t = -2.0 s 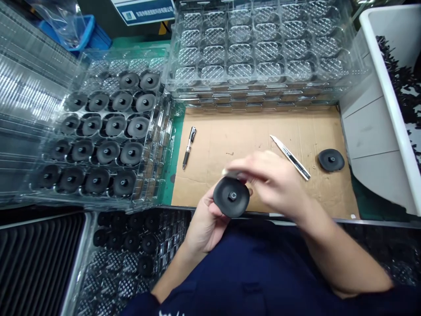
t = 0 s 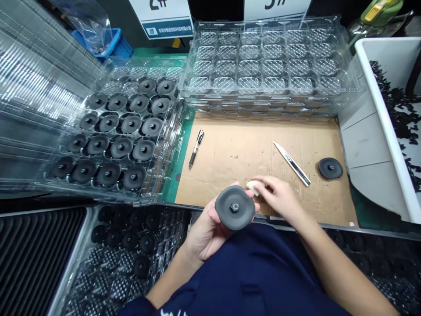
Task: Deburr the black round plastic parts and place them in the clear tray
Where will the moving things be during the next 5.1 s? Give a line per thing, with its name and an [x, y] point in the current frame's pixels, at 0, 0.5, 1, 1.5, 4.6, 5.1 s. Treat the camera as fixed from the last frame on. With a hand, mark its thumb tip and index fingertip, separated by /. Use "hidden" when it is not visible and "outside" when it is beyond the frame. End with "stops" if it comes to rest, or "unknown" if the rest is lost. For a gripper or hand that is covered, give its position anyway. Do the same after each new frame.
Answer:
black round plastic part: [235, 207] [233, 193] [235, 185] [245, 185] [331, 79] [331, 79]
left hand: [217, 210]/[237, 187] [238, 189]/[238, 172] [212, 180]/[234, 165] [254, 200]/[218, 151] unknown
right hand: [257, 188]/[250, 183] [250, 179]/[231, 170] [251, 185]/[244, 180] [267, 184]/[259, 174] unknown

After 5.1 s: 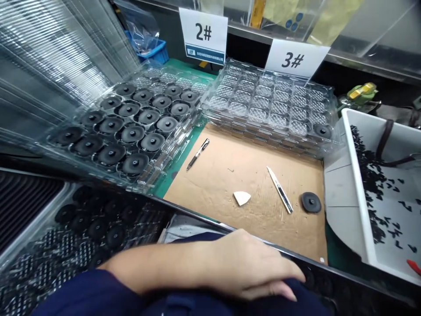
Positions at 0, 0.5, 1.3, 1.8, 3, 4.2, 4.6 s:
black round plastic part: hidden [292, 225] [224, 189] [222, 177] [225, 178] [232, 180] [232, 187]
white wedge-shaped sponge: [241, 197] [241, 197] [241, 197] [242, 194] [227, 189] [235, 183] [238, 195]
left hand: [295, 308]/[302, 286] [273, 252]/[287, 232] [221, 193]/[225, 178] [217, 176]/[217, 168] [224, 181]/[221, 171] [234, 187]/[233, 176] [238, 194]/[234, 175]

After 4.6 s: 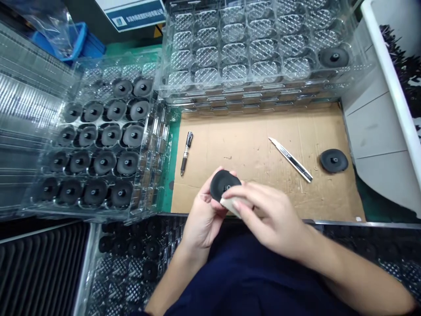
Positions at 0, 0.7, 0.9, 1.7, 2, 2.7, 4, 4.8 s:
black round plastic part: [226, 187] [238, 203] [234, 215] [230, 187] [226, 192] [238, 203] hidden [225, 191]
white wedge-shaped sponge: [232, 205] [236, 180] [234, 183] [226, 198] [228, 213] [233, 184] hidden [240, 192]
left hand: [235, 195]/[225, 170] [236, 203]/[239, 191] [236, 203]/[241, 185] [229, 193]/[229, 174] [232, 198]/[227, 176] [239, 204]/[241, 189] unknown
right hand: [230, 198]/[217, 192] [236, 188]/[221, 185] [234, 199]/[213, 198] [238, 200]/[221, 191] [239, 206]/[222, 197] [247, 190]/[228, 187] [247, 183]/[224, 174] [246, 190]/[230, 181]

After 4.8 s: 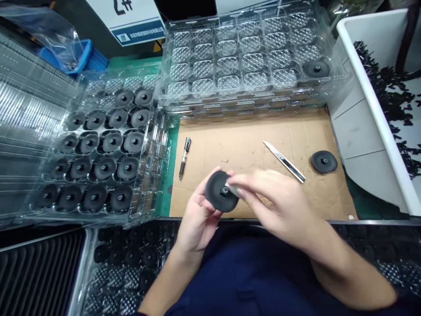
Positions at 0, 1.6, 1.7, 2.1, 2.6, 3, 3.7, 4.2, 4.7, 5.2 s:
black round plastic part: [222, 191] hidden [239, 208] [233, 197] [229, 199] [226, 201] [233, 198] [220, 186] [216, 185] [215, 185]
white wedge-shaped sponge: [234, 190] hidden [237, 173] [265, 175] [210, 199] [267, 173] [248, 189] stops
silver utility knife: [285, 162] [285, 162] [285, 162] [285, 162] [285, 162] [285, 162] [279, 156] [274, 194] [261, 199] [258, 198]
right hand: [241, 189]/[226, 181] [236, 202]/[219, 198] [246, 179]/[233, 175] [264, 181]/[256, 175] [231, 211]/[214, 198] [270, 171]/[261, 164] [275, 153]/[278, 145] [268, 194]/[262, 182] [263, 200]/[254, 188] [262, 200]/[253, 188]

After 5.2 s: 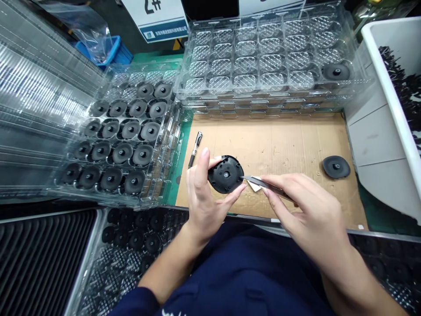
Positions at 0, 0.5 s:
silver utility knife: [270, 187] [273, 201]
right hand: [270, 194]/[262, 182] [275, 206]/[265, 198]

